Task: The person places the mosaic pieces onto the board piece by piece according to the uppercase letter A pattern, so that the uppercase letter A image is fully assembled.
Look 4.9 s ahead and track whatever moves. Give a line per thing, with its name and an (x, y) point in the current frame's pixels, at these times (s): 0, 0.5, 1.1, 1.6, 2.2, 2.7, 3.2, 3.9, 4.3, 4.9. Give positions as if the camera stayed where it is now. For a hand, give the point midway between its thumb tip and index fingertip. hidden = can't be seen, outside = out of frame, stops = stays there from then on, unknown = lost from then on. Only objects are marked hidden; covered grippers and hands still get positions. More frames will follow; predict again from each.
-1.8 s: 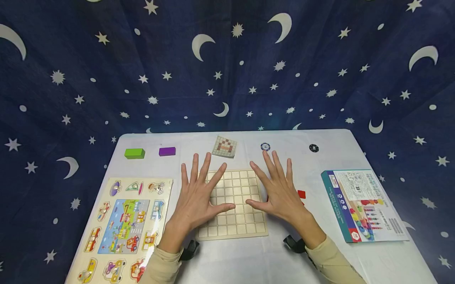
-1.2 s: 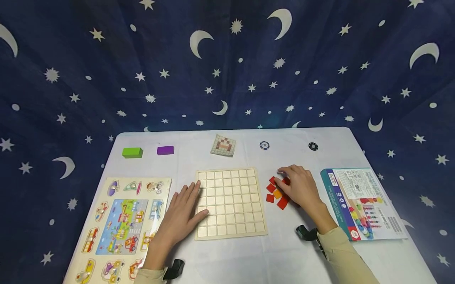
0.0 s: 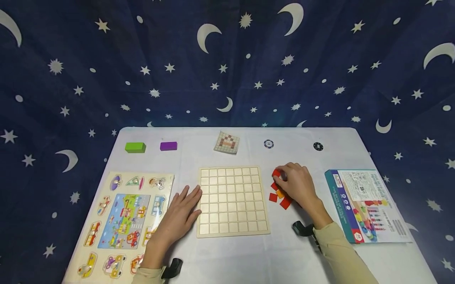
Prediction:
red square mosaic tile: (276, 173) (232, 173) stops
red square mosaic tile: hidden (290, 181) (290, 181) (290, 181) (290, 181) (272, 176) (238, 179) stops
right hand: (276, 174) (233, 174) (242, 175) (292, 179) (293, 182) (275, 178) (240, 181) (272, 181) (288, 185) (281, 181)

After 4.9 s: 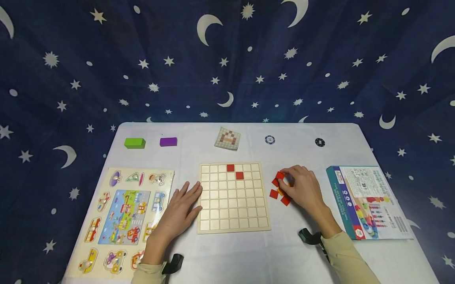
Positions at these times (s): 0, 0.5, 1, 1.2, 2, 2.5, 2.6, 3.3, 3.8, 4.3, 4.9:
red square mosaic tile: (280, 175) (250, 184) stops
red square mosaic tile: (306, 189) (306, 189) (306, 189) (306, 189) (305, 189) (301, 184) (292, 184) (249, 193) stops
red square mosaic tile: (276, 182) (276, 182) (276, 182) (276, 182) (276, 182) (276, 182) (276, 182) (276, 182) (277, 180) (277, 178) (255, 197)
right hand: (282, 178) (252, 185) (251, 186) (251, 186) (305, 189) (302, 187) (295, 187) (253, 196) (270, 185) (280, 180) (258, 199)

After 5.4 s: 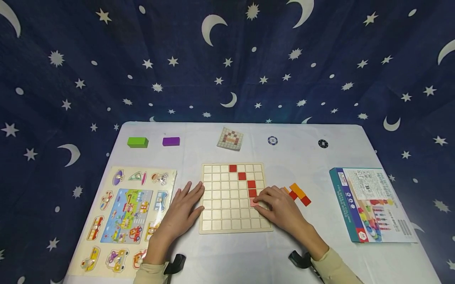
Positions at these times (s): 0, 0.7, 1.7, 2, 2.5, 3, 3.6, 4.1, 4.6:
red square mosaic tile: hidden (276, 195) (261, 183) (233, 176) (224, 177) stops
red square mosaic tile: (293, 195) (293, 195) (293, 195) (293, 195) (293, 195) (283, 196) (276, 197) (251, 185) (216, 187)
right hand: (256, 207) (282, 195) (263, 185) (234, 179) (226, 181) (253, 188) (276, 197) (251, 186) (217, 190)

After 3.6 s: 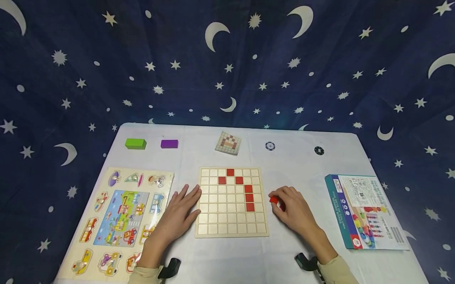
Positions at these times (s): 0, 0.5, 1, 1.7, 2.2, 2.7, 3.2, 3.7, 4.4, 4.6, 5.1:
red square mosaic tile: (274, 200) (250, 188) (214, 189) stops
red square mosaic tile: (285, 207) (285, 207) (285, 207) (285, 207) (285, 208) (285, 208) (236, 200) (214, 198) stops
right hand: (273, 201) (248, 190) (214, 193) (229, 199) (282, 208) (284, 209) (235, 201) (213, 202) (230, 201) (263, 198) (305, 208)

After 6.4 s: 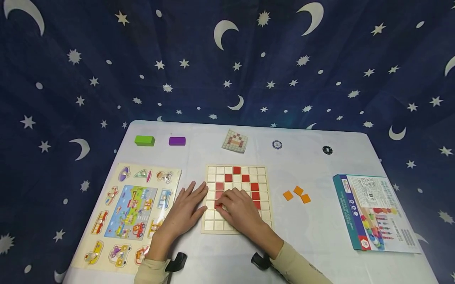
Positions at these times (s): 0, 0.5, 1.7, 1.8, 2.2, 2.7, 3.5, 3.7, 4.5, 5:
orange square mosaic tile: (288, 196) (288, 196) (264, 190) (253, 191) (228, 195) stops
orange square mosaic tile: (299, 191) (299, 191) (299, 191) (299, 191) (299, 191) (299, 191) (295, 192) (279, 191) (236, 195) (238, 195)
right hand: (218, 207) (221, 208) (265, 193) (255, 194) (230, 199) (243, 196) (295, 191) (279, 191) (239, 201) (280, 200)

